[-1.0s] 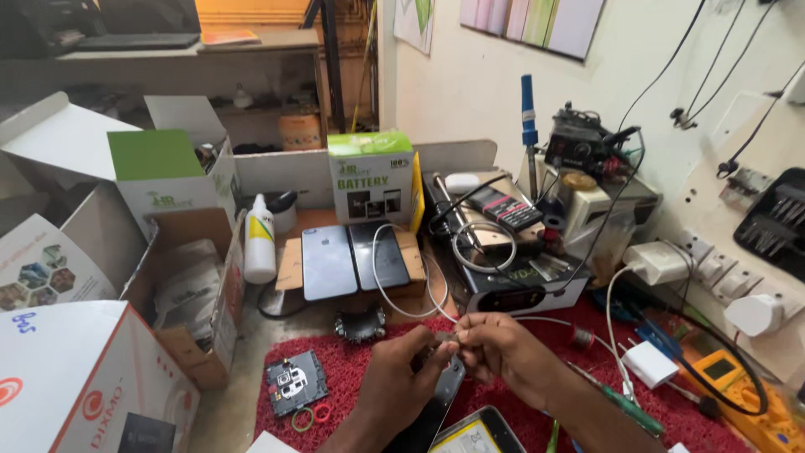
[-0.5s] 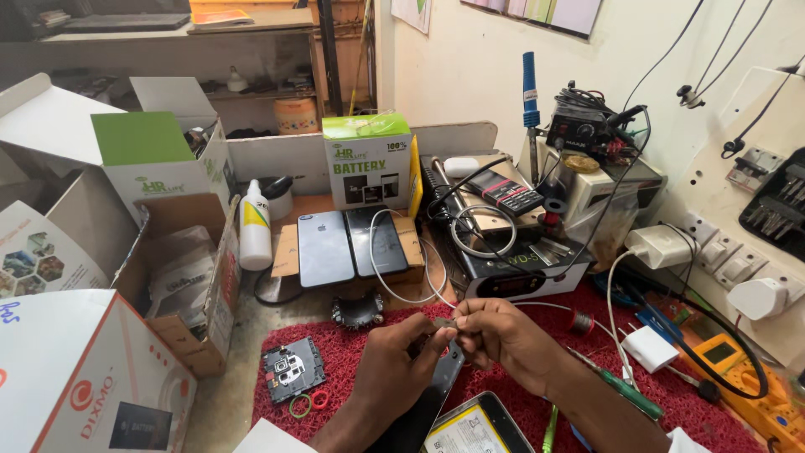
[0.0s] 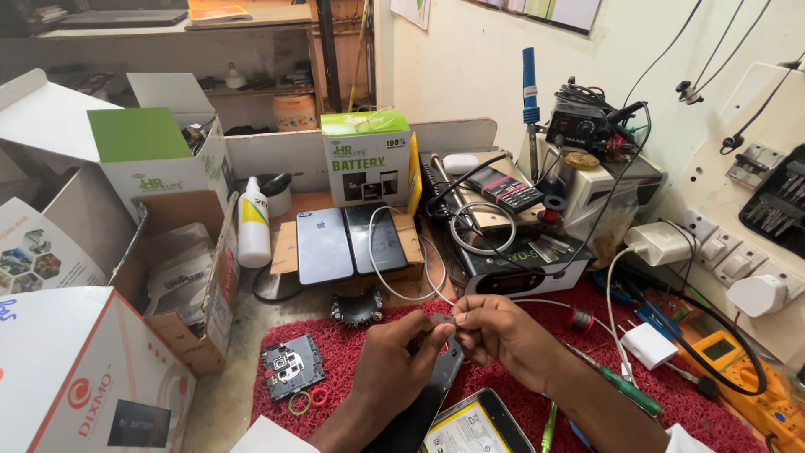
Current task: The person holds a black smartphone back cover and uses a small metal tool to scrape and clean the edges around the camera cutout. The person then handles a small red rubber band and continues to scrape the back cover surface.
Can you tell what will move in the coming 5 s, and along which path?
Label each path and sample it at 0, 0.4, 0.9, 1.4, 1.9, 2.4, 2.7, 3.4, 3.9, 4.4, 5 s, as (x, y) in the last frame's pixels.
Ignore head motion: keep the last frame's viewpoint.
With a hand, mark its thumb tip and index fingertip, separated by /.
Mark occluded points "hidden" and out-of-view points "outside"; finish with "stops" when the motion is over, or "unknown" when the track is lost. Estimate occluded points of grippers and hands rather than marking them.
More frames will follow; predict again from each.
small dark phone part: (443, 320) (448, 313) (444, 320) (446, 317) (443, 316) (442, 315) (442, 314) (442, 312) (453, 306) (444, 321) (444, 316)
left hand: (450, 328)/(430, 342) (447, 328)/(436, 335) (432, 328)/(434, 320) (441, 331)/(441, 318) (450, 329)/(443, 329) (450, 328)/(444, 330) (448, 327)/(444, 333) (447, 326)/(439, 339) (434, 321)/(432, 322) (437, 328)/(443, 308) (450, 329)/(445, 316)

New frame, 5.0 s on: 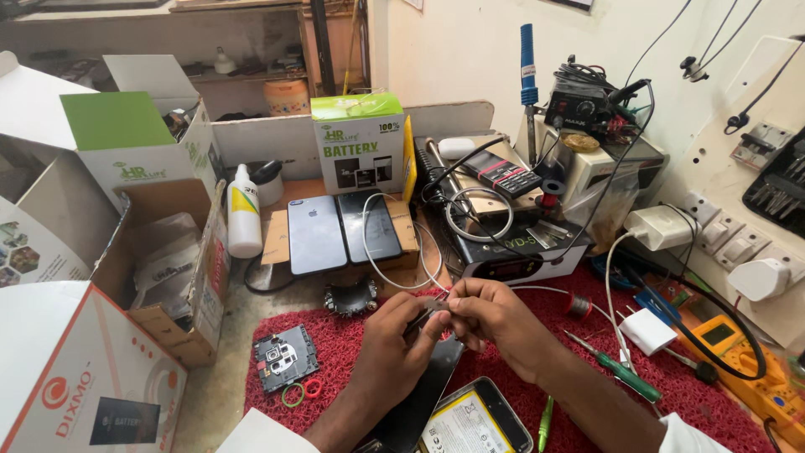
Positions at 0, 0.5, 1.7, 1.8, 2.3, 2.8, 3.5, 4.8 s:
left hand: (445, 319)/(440, 305) (446, 318)/(440, 316) (447, 320)/(439, 316) (447, 320)/(441, 314) (444, 315)/(438, 324) (443, 315)/(437, 325) (443, 314)/(432, 325) (444, 315)/(439, 315)

